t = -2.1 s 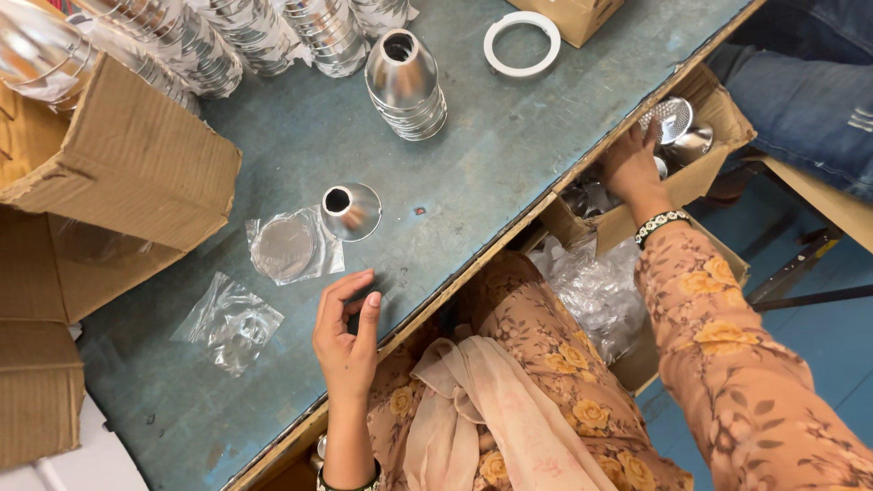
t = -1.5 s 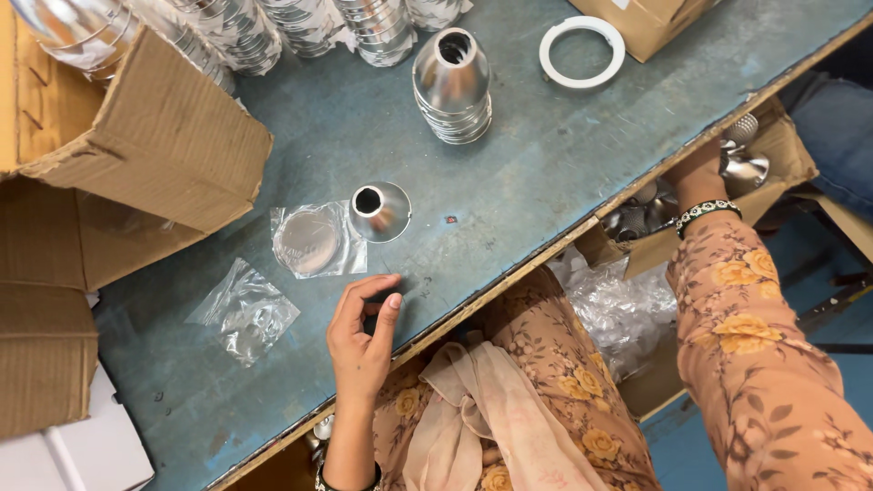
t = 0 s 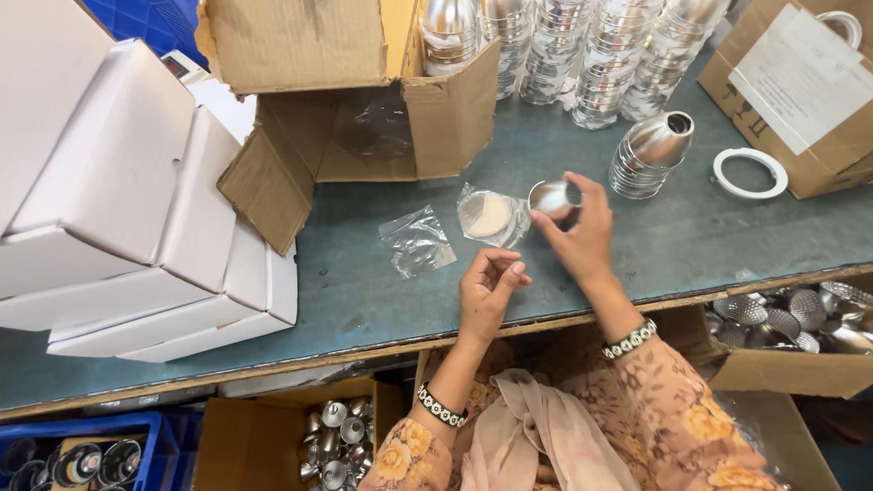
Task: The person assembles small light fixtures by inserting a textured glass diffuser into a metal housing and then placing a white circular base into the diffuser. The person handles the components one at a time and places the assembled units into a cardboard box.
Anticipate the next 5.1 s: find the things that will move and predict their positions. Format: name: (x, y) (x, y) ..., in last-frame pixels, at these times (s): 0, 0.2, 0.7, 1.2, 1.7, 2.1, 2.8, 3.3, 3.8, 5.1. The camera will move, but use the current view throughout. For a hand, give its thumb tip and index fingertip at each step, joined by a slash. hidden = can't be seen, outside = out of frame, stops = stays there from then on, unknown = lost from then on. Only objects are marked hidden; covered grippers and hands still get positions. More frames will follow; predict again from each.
silver cone reflector housing: (554, 203) (588, 222) (580, 231) (577, 234) (589, 242) (613, 260) (591, 235) (576, 245) stops
clear glass diffuser disc: hidden hidden (492, 215) (500, 219) (514, 226) (543, 254) (543, 263) (539, 265) (541, 251) (540, 255)
left hand: (518, 266)/(515, 259) (509, 255)/(508, 249) (491, 243)/(486, 185) (499, 248)/(497, 197) (518, 228)/(505, 190) (542, 263)/(535, 252) (565, 291)/(558, 229) (563, 290)/(555, 232) (547, 269)/(527, 221) (566, 285)/(552, 224)
right hand: (537, 217)/(570, 176) (621, 211)/(596, 196) (623, 219)/(586, 205) (618, 222)/(583, 208) (636, 227)/(590, 213) (668, 245)/(603, 228) (616, 247)/(614, 209) (576, 265)/(585, 219) (569, 262)/(576, 222) (571, 257)/(580, 219)

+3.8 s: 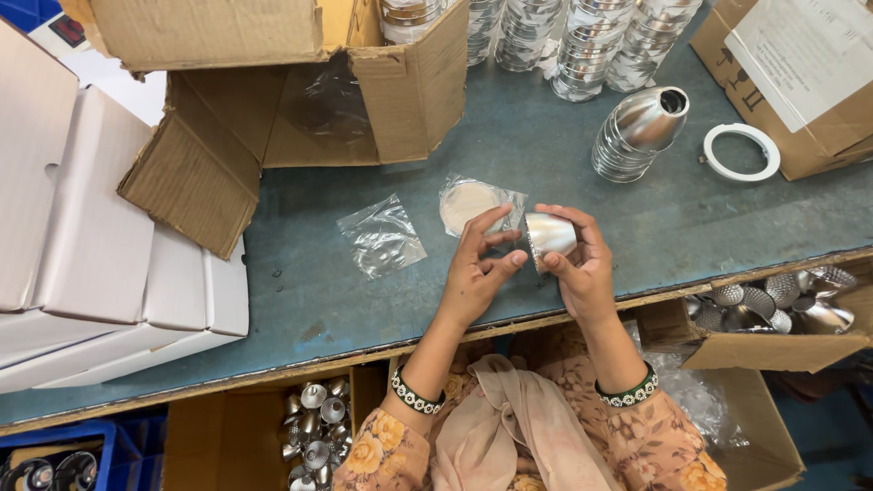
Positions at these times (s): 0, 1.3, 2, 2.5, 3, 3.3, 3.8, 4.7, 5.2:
silver cone reflector housing: (550, 239) (553, 235) (539, 238) (534, 247) (536, 249) (536, 251) (536, 255) (548, 245) (539, 253)
clear glass diffuser disc: (520, 241) (519, 248) (523, 246) (526, 252) (537, 264) (536, 263) (537, 263) (549, 257) (536, 255)
left hand: (526, 262)/(505, 208) (547, 281)/(531, 215) (544, 279)/(524, 213) (543, 280)/(545, 236) (533, 276)/(524, 226) (529, 271)/(524, 227) (535, 274)/(526, 229) (531, 269)/(533, 234) (523, 281)/(504, 224)
right hand: (550, 256)/(557, 209) (552, 251)/(562, 206) (549, 252)/(547, 207) (525, 263)/(534, 216) (526, 273)/(537, 222) (533, 275)/(539, 238) (538, 265)/(542, 248) (543, 265)/(549, 238) (541, 251)/(552, 226)

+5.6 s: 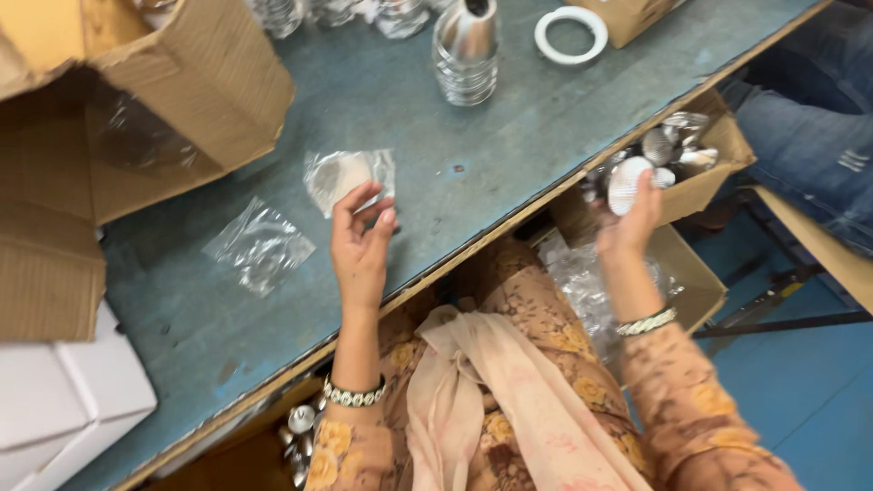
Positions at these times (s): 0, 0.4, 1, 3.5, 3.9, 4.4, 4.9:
silver cone reflector housing: (630, 185) (602, 179) hidden hidden hidden hidden hidden
clear glass diffuser disc: (629, 185) (601, 179) hidden hidden hidden hidden hidden
clear glass diffuser disc: hidden hidden hidden hidden (373, 194) (381, 192) (393, 205)
left hand: (391, 215)/(370, 186) (382, 208)/(372, 189) (304, 216)/(313, 196) unknown
right hand: (649, 171)/(636, 166) (602, 172)/(620, 149) (550, 102)/(600, 63) unknown

